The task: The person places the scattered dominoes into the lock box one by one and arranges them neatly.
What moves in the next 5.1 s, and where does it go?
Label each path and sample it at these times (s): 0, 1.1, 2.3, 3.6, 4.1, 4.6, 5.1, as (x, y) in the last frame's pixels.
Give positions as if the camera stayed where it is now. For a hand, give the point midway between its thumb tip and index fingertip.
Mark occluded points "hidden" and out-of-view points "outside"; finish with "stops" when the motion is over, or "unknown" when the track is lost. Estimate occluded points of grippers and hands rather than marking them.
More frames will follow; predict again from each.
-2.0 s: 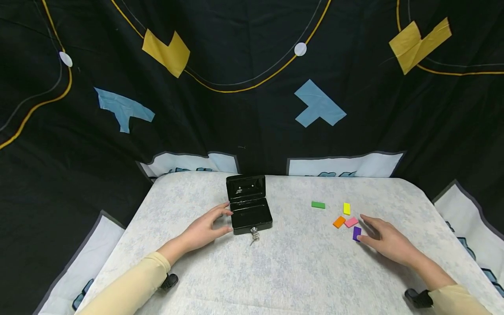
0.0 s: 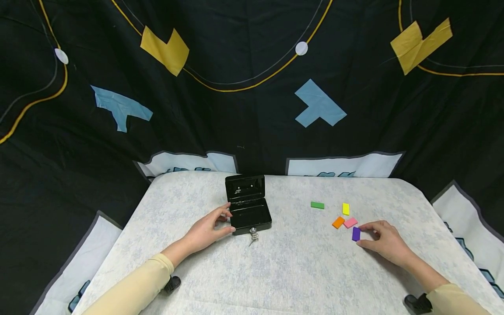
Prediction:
purple domino: (356, 234) (355, 225) (290, 208) (244, 211) (238, 217) (235, 219) (234, 219)
right hand: (350, 234) (348, 225) (286, 209) (240, 211) (234, 216) stops

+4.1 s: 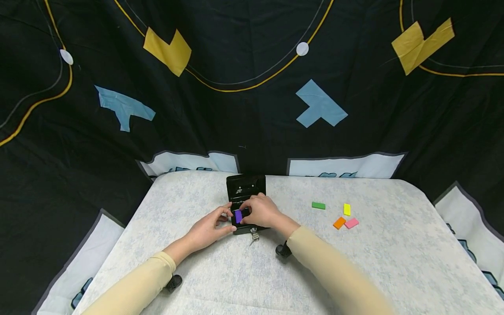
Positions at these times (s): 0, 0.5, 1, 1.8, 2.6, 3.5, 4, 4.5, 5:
right hand: (235, 216) (232, 218) (232, 217) (234, 216) (257, 207) (305, 202) (326, 201) (338, 204) (341, 209)

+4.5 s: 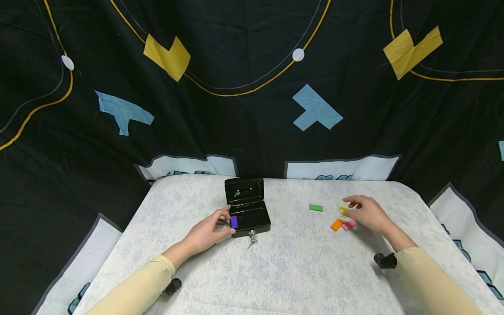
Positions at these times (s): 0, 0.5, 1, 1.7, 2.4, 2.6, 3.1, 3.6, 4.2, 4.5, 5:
yellow domino: (344, 210) (344, 210) (344, 210) (344, 210) (343, 210) (344, 210) (344, 210) (344, 208) (333, 202) (322, 203) (306, 206)
right hand: (335, 206) (338, 210) (338, 210) (338, 210) (338, 211) (338, 211) (337, 211) (338, 209) (327, 204) (317, 204) (302, 207)

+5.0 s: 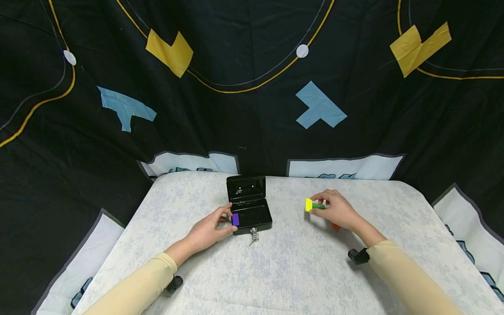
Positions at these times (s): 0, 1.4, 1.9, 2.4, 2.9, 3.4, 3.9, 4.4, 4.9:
yellow domino: (309, 205) (270, 210) (255, 209) (245, 212) (243, 217) stops
right hand: (304, 206) (266, 210) (251, 209) (241, 212) (239, 216) stops

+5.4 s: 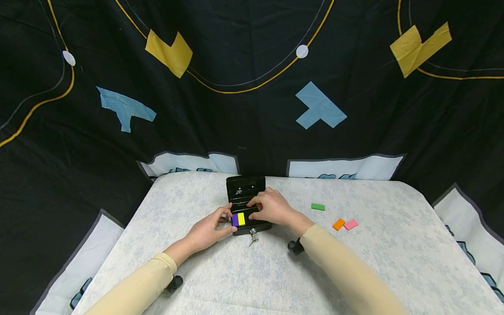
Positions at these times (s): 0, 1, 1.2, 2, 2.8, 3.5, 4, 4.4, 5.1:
right hand: (243, 212) (285, 208) (297, 208) (338, 220) (345, 226) stops

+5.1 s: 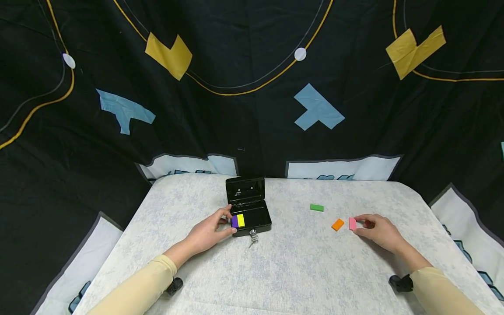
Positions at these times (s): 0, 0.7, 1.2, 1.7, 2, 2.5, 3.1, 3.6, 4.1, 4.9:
pink domino: (353, 224) (352, 224) (347, 215) (327, 213) (313, 211) (290, 213) (273, 214) (255, 210) (251, 213) (249, 219)
right hand: (346, 224) (346, 224) (341, 216) (320, 212) (308, 212) (286, 214) (268, 213) (251, 211) (246, 212) (245, 217)

